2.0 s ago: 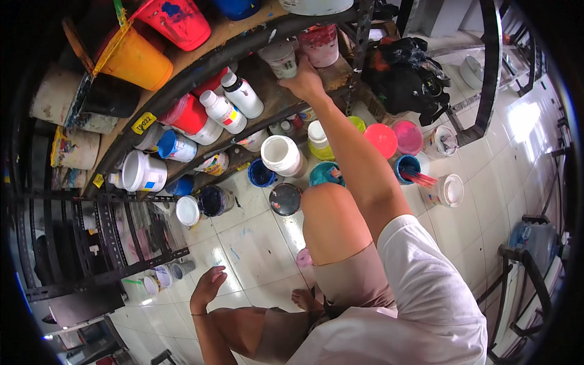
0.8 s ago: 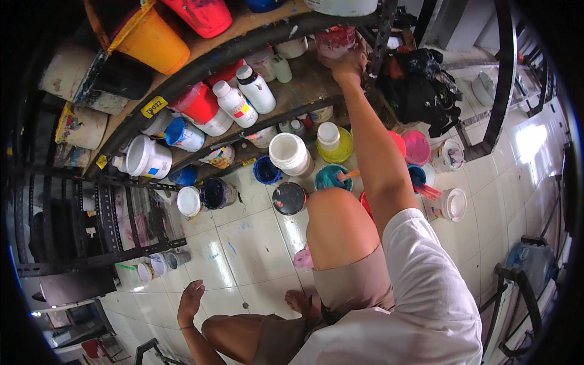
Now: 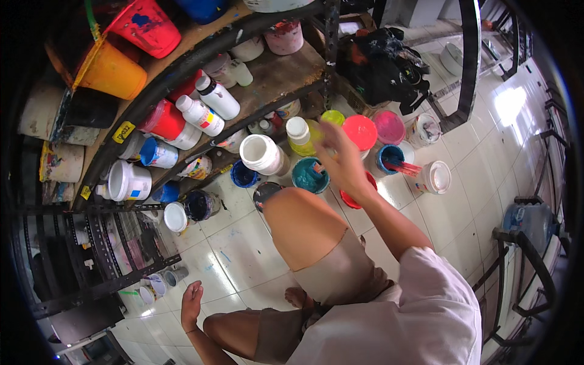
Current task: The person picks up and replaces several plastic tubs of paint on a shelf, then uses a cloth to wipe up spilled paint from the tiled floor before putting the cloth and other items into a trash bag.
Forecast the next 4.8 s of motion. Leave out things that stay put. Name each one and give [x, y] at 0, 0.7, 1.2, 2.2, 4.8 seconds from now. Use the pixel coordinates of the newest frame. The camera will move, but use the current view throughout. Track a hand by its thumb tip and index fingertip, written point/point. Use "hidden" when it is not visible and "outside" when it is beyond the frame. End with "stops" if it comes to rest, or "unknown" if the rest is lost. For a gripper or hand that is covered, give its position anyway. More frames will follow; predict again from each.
white tub with red lid: [359, 135] [355, 135] [373, 116] [349, 107] hidden
left hand: [200, 288]/[200, 283] [218, 254]/[215, 247] [220, 254]/[216, 248] [226, 247]/[221, 239] [199, 265]/[199, 265]
right hand: [318, 148]/[323, 123] [352, 153]/[376, 119] [376, 122]/[390, 110] [361, 120]/[369, 86] unknown

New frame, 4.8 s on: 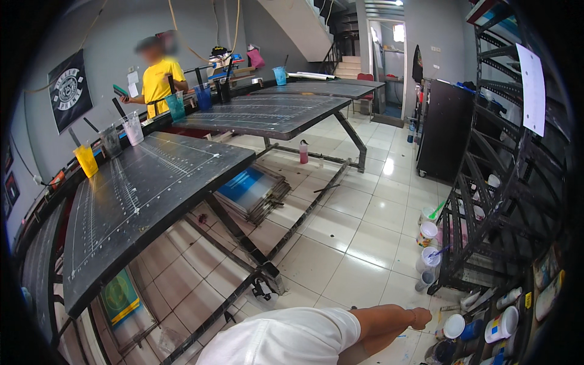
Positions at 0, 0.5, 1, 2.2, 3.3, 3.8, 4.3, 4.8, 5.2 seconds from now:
left hand: [421, 326]/[420, 323] [421, 325]/[421, 323] [419, 336]/[418, 332] [417, 338]/[414, 336] [416, 324]/[412, 321] [416, 322]/[412, 319] [416, 324]/[412, 321] [419, 333]/[414, 330] [422, 335]/[418, 333]

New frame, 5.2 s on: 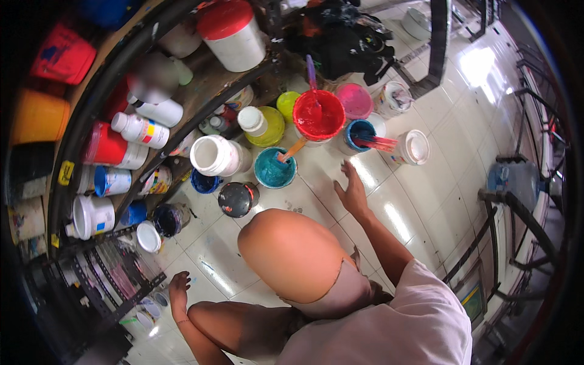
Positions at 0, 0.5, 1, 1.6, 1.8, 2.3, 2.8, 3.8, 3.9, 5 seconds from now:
flat white round lid: [377, 125] [377, 125] [377, 125] [373, 175] stops
white lidded bucket with colourful label: [411, 148] [411, 148] [411, 148] [411, 148] [411, 148] [413, 145] [410, 152] [411, 140] [399, 138] [224, 249]
shallow translucent round container: [418, 146] [418, 146] [418, 146] [418, 146] [418, 146] [420, 144] [423, 151] [470, 129] [463, 124] [210, 250]
left hand: [183, 275]/[188, 274] [185, 251]/[189, 251] [207, 240]/[209, 244] [219, 241]/[220, 245] [216, 243]/[217, 246] [207, 248]/[208, 251] [206, 254]/[208, 257] [329, 247]/[292, 153] [330, 248]/[282, 149] [242, 252]/[219, 252]
right hand: [337, 181]/[353, 158] [368, 163]/[374, 156] [369, 166]/[375, 155] [363, 179]/[369, 168] [350, 165]/[361, 147] [395, 150]/[419, 154] [399, 157]/[418, 160] [389, 198]/[413, 151] [379, 202]/[402, 151] [238, 255]/[221, 224]

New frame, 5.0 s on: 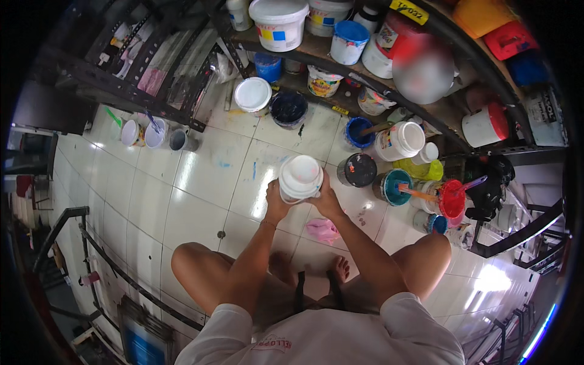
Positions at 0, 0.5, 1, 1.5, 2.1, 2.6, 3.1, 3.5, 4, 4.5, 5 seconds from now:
white lidded bucket with colourful label: [300, 182] [315, 160] [315, 160] [307, 156] [289, 173] [273, 136] [298, 147] [290, 160] [221, 136] [241, 82] [246, 81]
shallow translucent round container: [303, 171] [313, 155] [354, 151] [381, 170] [398, 169] [393, 159] [380, 156] [385, 153] [367, 184] [364, 201] [359, 200]
left hand: [299, 198]/[284, 176] [299, 176]/[289, 170] [298, 166]/[300, 175] [304, 161]/[299, 165] [272, 161]/[273, 166] [221, 125]/[246, 112] [237, 132]/[265, 115] [275, 153]/[272, 157] [219, 138]/[220, 140] [240, 85]/[241, 87] [246, 84]/[248, 88]
right hand: [303, 198]/[322, 166] [311, 173]/[328, 146] [346, 167]/[374, 129] [372, 184]/[403, 148] [390, 185]/[414, 149] [386, 172]/[410, 138] [374, 168]/[395, 135] [378, 164]/[400, 132] [365, 201]/[382, 161] [360, 217]/[380, 181] [357, 214]/[372, 177]

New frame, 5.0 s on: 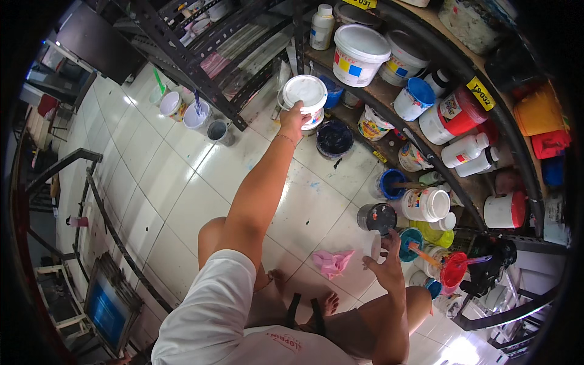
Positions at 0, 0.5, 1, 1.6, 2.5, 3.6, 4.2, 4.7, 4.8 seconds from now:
shallow translucent round container: [373, 247] [367, 242] [374, 224] [486, 264] [363, 276] [337, 249] [332, 260] [335, 271] [335, 272]
grey-stained plastic cup: [220, 132] [220, 132] [220, 132] [220, 132] [239, 147] [339, 160] [261, 124] [272, 109] [268, 108]
left hand: [302, 100]/[302, 105] [288, 122]/[279, 130] [241, 179]/[230, 186] [221, 154]/[214, 158] [244, 152]/[236, 143] [327, 174]/[335, 154] [269, 134]/[262, 129] [279, 116]/[272, 113] [276, 114]/[268, 110]
right hand: [367, 259]/[391, 229] [362, 257]/[387, 223] [369, 244]/[394, 205] [481, 292]/[509, 239] [356, 294]/[379, 258] [330, 260]/[349, 240] [323, 270]/[343, 250] [327, 281]/[349, 261] [327, 281]/[349, 262]

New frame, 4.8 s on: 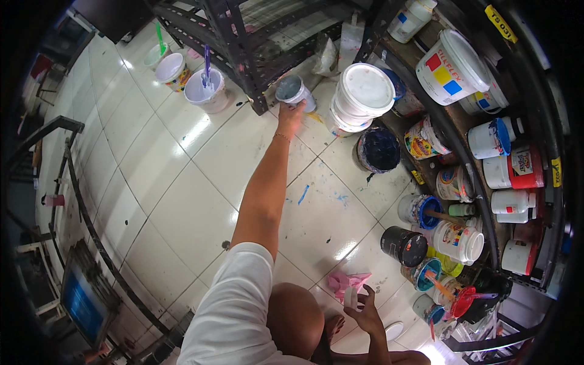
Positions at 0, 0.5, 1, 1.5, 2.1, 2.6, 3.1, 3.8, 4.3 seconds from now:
flat white round lid: [393, 331] [393, 331] [393, 331] [393, 331] [393, 331] [393, 331] [383, 313] stops
shallow translucent round container: [350, 297] [350, 302] [361, 293] [363, 295] [359, 292] [359, 292] [359, 293] [387, 312] [387, 312]
grey-stained plastic cup: [294, 92] [314, 90] [297, 81] [297, 81] hidden hidden hidden hidden hidden
pink cloth: [345, 283] [345, 283] [345, 283] [349, 286] [346, 283] [348, 284] [345, 280] [358, 291] [352, 289]
left hand: [306, 102]/[294, 95] [316, 103]/[307, 91] [285, 132]/[275, 113] [332, 282]/[337, 266] [329, 290]/[336, 283] [336, 285]/[337, 280] [352, 285]/[348, 281] [340, 293]/[351, 276] [352, 296]/[363, 283]
right hand: [344, 310]/[366, 288] [342, 312]/[366, 289] [351, 301]/[378, 289] [354, 302]/[378, 294] [387, 355]/[387, 352] [381, 331]/[379, 331] [373, 327]/[376, 327] [370, 325]/[378, 326] [371, 322]/[384, 321]

